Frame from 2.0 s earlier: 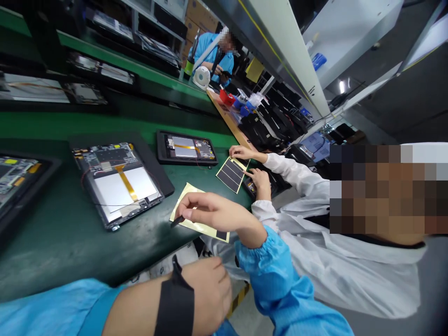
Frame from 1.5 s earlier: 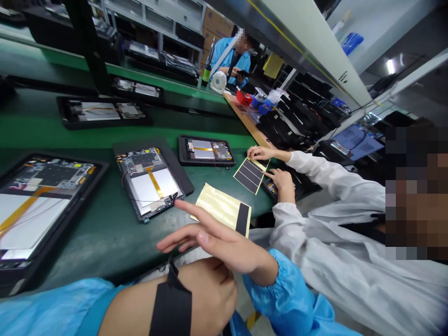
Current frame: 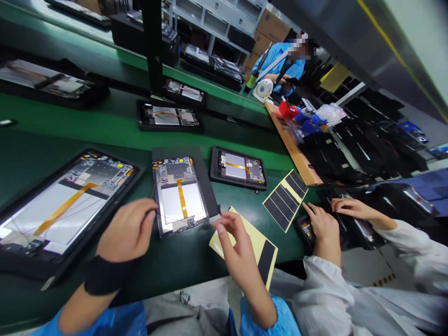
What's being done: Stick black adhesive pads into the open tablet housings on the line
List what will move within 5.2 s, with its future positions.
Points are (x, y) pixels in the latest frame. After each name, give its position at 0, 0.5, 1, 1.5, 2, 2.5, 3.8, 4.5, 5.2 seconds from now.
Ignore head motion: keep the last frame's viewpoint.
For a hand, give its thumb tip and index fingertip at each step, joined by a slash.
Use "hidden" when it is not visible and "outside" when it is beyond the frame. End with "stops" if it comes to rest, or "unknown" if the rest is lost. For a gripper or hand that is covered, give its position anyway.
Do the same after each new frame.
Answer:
black adhesive strip: (216, 217) (222, 197) (205, 206) (181, 219) (207, 213) (217, 209) (196, 188) (200, 195) (202, 175)
left hand: (156, 215)/(158, 207) (153, 202)/(150, 183) (151, 193)/(149, 176) (190, 197)/(180, 179) (207, 211)/(198, 189) (193, 220)/(198, 214) (181, 229)/(191, 222) stops
right hand: (217, 225)/(218, 219) (202, 227)/(218, 203) (206, 216)/(227, 191) (186, 221)/(205, 192) (205, 220)/(219, 192) (217, 208)/(223, 182) (191, 223)/(193, 191) (193, 221)/(195, 188) (191, 221)/(199, 176)

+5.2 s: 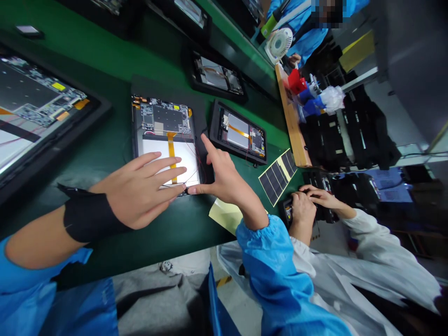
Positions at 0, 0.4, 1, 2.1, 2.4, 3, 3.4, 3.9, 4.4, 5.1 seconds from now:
black adhesive strip: (204, 133) (205, 134) (207, 141) (194, 153) (202, 167) (203, 188) (198, 186) (196, 183) (194, 185) (188, 187)
left hand: (170, 196)/(185, 189) (171, 197)/(184, 189) (175, 203)/(182, 188) (174, 199)/(185, 187) (172, 196)/(186, 188) (180, 197)/(188, 187) (184, 191)/(190, 187) (179, 193)/(192, 191) unknown
right hand: (185, 189)/(198, 134) (185, 188)/(200, 135) (188, 191)/(201, 142) (197, 190)/(191, 160) (198, 193)/(198, 166) (206, 198)/(210, 184) (204, 187)/(205, 191) (200, 184)/(199, 187) (197, 184)/(197, 187) (194, 183)/(194, 184)

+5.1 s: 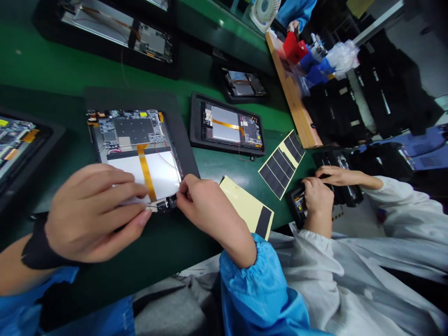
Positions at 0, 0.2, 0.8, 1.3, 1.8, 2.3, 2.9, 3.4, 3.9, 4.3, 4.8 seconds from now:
black adhesive strip: (174, 199) (175, 199) (175, 197) (177, 196) (179, 195) (185, 192) (186, 193) (192, 195) (187, 183) (184, 179) (185, 186)
left hand: (153, 214)/(152, 210) (162, 209)/(173, 201) (159, 205)/(166, 204) (162, 204)/(172, 201) (162, 201)/(174, 203) (179, 189)/(181, 189) (182, 187)/(182, 193) (181, 188)/(183, 193) (181, 187)/(180, 192) stops
right hand: (180, 193)/(181, 195) (181, 193)/(181, 195) (183, 195)/(182, 199) (182, 193)/(183, 200) (184, 195)/(184, 201) (194, 187)/(185, 198) (211, 180)/(186, 192) (195, 192)/(195, 198) (187, 185)/(188, 187) (188, 182)/(187, 187) (185, 176)/(182, 178)

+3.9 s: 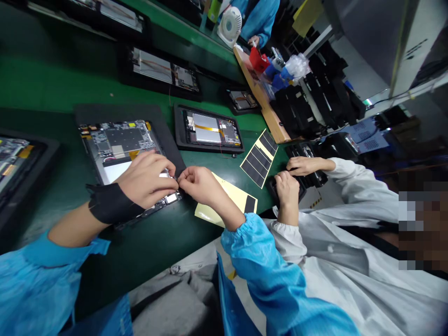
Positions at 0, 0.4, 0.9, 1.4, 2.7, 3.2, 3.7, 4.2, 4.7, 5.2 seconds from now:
black adhesive strip: hidden hidden hidden hidden (113, 245) (120, 327) (132, 274) (157, 271) (144, 264) (142, 241)
left hand: (174, 184)/(173, 190) (173, 184)/(173, 191) (174, 184)/(171, 189) (174, 185)/(169, 179) (198, 193)/(158, 202) unknown
right hand: (178, 183)/(179, 184) (179, 180)/(179, 184) (175, 175)/(173, 177) (186, 199)/(176, 190) (97, 249)/(71, 244) unknown

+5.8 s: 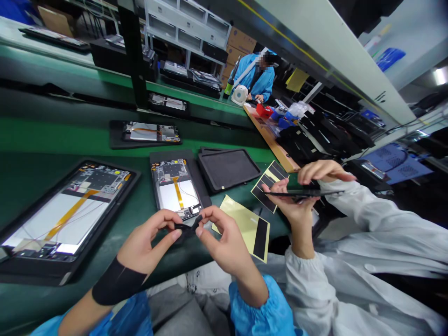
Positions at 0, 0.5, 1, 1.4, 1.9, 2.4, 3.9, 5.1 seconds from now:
black adhesive strip: (188, 227) (169, 227) (135, 223) (136, 244) (144, 246) (123, 234) (177, 182) (174, 162)
small black adhesive piece: hidden hidden hidden hidden hidden (201, 213) (222, 192) (211, 188)
left hand: (181, 228)/(178, 224) (169, 225)/(161, 219) (132, 228)/(130, 218) (129, 240)/(133, 230) (149, 248)/(140, 237) (126, 235)/(121, 230) (185, 205)/(170, 178) (193, 192)/(170, 163)
right hand: (197, 229)/(198, 222) (201, 245)/(190, 225) (212, 232)/(210, 202) (190, 222)/(184, 189) (163, 214)/(179, 244) (201, 194)/(210, 225) (221, 169)/(222, 198) (211, 181)/(213, 209)

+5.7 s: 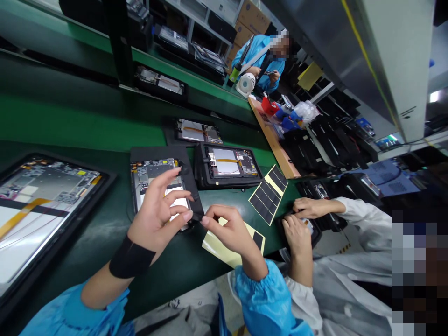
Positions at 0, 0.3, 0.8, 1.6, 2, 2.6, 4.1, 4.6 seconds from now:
black adhesive strip: (182, 171) (196, 170) (196, 165) (190, 162) hidden hidden hidden hidden
small black adhesive piece: (198, 216) (202, 208) (199, 212) (193, 200) (191, 201) (191, 197) hidden (190, 187)
left hand: (193, 209)/(179, 171) (197, 216)/(192, 175) (186, 210)/(189, 169) (177, 197)/(187, 164) (181, 180)/(189, 157) (186, 184)/(193, 159) (189, 185)/(196, 160) (184, 189)/(197, 161)
right hand: (198, 217)/(207, 230) (206, 219)/(213, 187) (200, 221)/(216, 173) (198, 196)/(209, 186) (189, 211)/(208, 192) (188, 208)/(202, 192) unknown

